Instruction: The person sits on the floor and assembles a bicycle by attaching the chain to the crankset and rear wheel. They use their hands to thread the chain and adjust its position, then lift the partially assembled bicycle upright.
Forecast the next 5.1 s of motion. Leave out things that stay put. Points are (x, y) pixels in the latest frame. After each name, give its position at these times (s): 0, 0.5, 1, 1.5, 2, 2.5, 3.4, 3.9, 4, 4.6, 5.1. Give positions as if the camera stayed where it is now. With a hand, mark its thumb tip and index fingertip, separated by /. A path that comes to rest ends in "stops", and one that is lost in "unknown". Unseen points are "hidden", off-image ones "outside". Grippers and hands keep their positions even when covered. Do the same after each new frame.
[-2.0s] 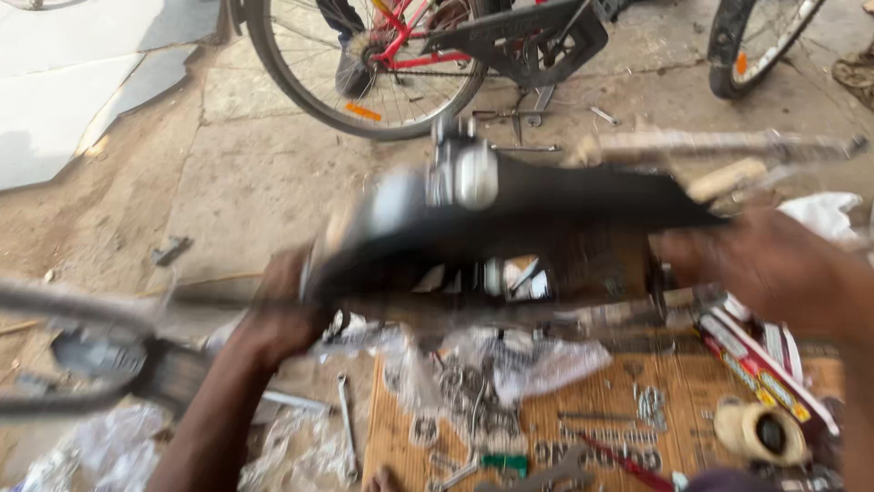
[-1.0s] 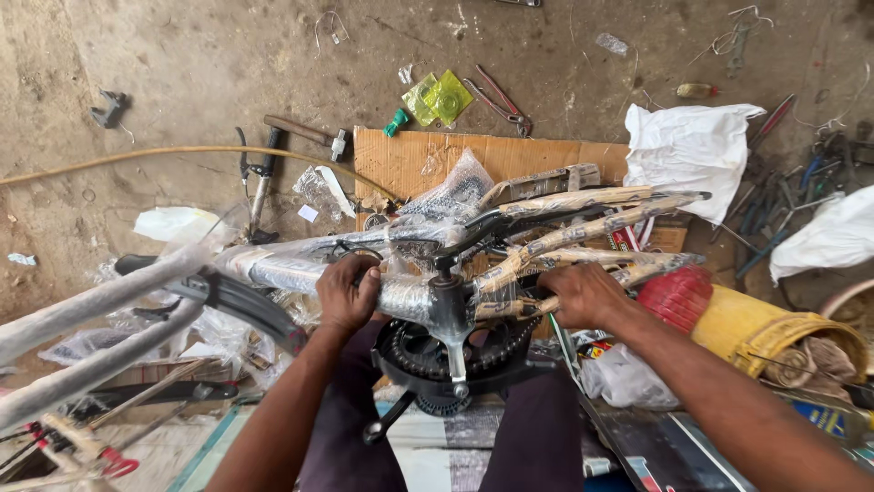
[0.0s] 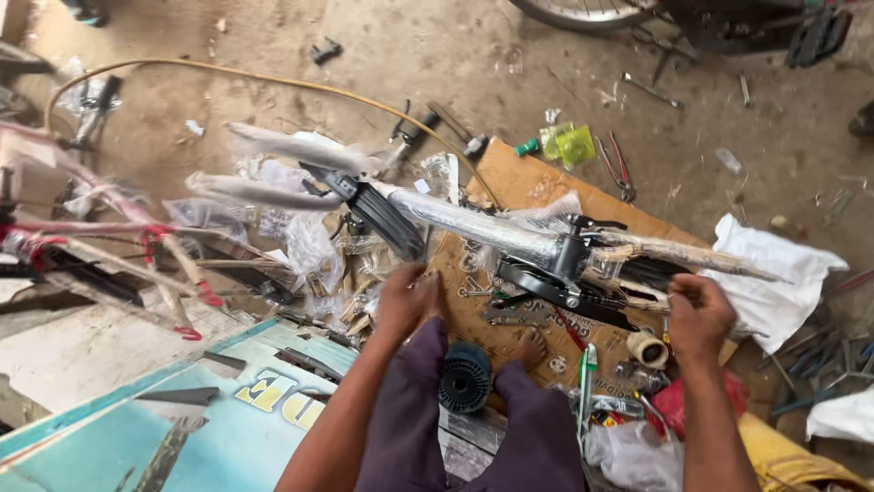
plastic-wrapped black bicycle frame with fork and crankset: (519, 243) (503, 227) (482, 231) (468, 221) (467, 221) (463, 220) (471, 243) (457, 251) (459, 251) (403, 235) (284, 179)
left hand: (431, 279)/(422, 270) (316, 312)/(315, 310) (231, 166)/(206, 161) (246, 145)/(237, 147) (230, 151)/(234, 157) (254, 177)/(236, 173) (270, 247)/(280, 241) (268, 272)/(277, 271) (265, 266)/(268, 271) (186, 214)/(185, 217) (8, 209)/(20, 208)
right hand: (671, 293)/(667, 274) (529, 251)/(535, 224) (509, 259)/(502, 218) (515, 258)/(498, 222) (509, 259)/(494, 224) (487, 250)/(508, 224) (506, 269)/(518, 244) (501, 291)/(512, 257) (502, 285)/(513, 259) (488, 273)/(497, 248) (303, 208)/(326, 185)

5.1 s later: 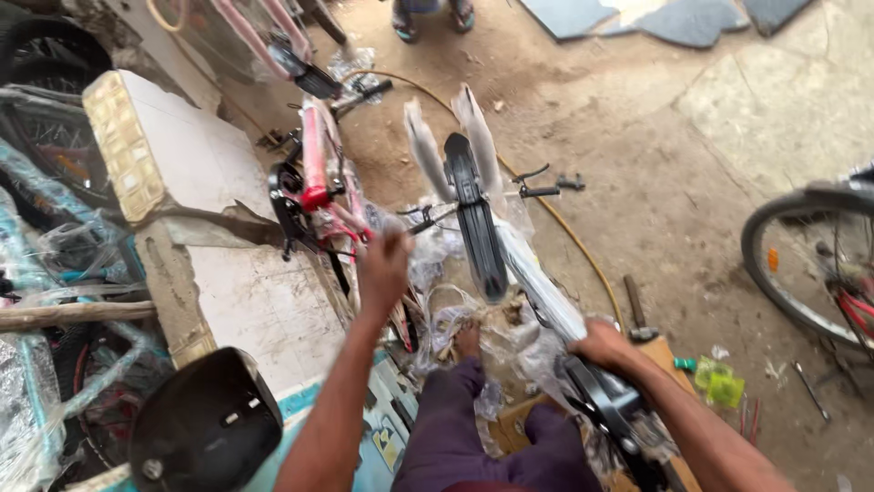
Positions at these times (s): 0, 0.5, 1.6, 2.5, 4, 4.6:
plastic-wrapped black bicycle frame with fork and crankset: (553, 307) (466, 230) (461, 236) (417, 264) (421, 266) (424, 267)
left hand: (407, 239)/(402, 234) (474, 406)/(468, 397) (576, 354)/(557, 352) (484, 388)/(474, 394) (460, 329)/(444, 327) (437, 307)/(435, 316)
right hand: (566, 349)/(583, 335) (453, 245)/(479, 238) (623, 435)/(623, 420) (655, 470)/(653, 459) (654, 328)/(648, 318) (583, 194)/(575, 187)

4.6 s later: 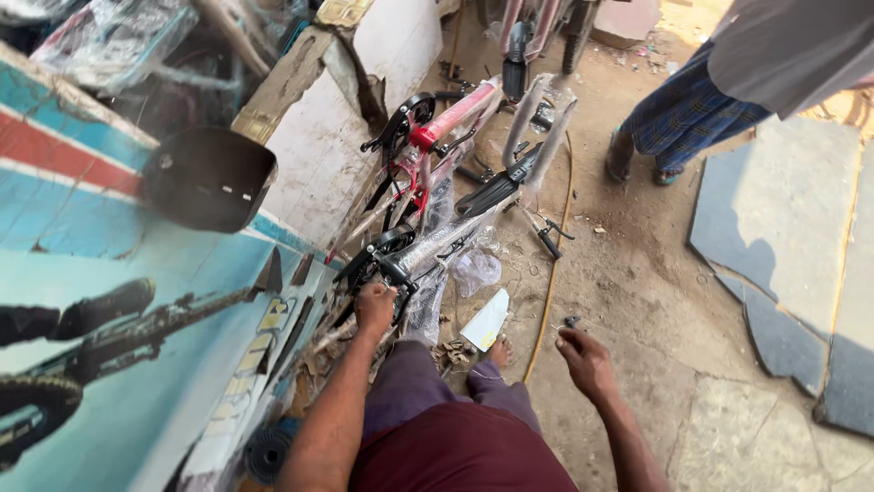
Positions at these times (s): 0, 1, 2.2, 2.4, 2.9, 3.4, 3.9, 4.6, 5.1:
plastic-wrapped black bicycle frame with fork and crankset: (423, 254) (424, 249) (429, 241) (427, 244) (430, 247) (431, 245) (452, 233) (464, 183) (467, 186)
left hand: (400, 284)/(392, 287) (392, 259)/(390, 268) (408, 264)/(390, 279) (413, 266)/(390, 282) (411, 271)/(388, 292) (404, 269)/(364, 299) (425, 263)/(391, 277) (444, 212)/(419, 224) (460, 212)/(442, 223)
right hand: (560, 340)/(563, 330) (534, 276)/(532, 269) (533, 135)/(533, 131) (536, 134)/(537, 132) (531, 120)/(543, 113) (521, 111)/(542, 111) (552, 94)/(567, 93) (541, 34)/(552, 29) (546, 36)/(569, 32)

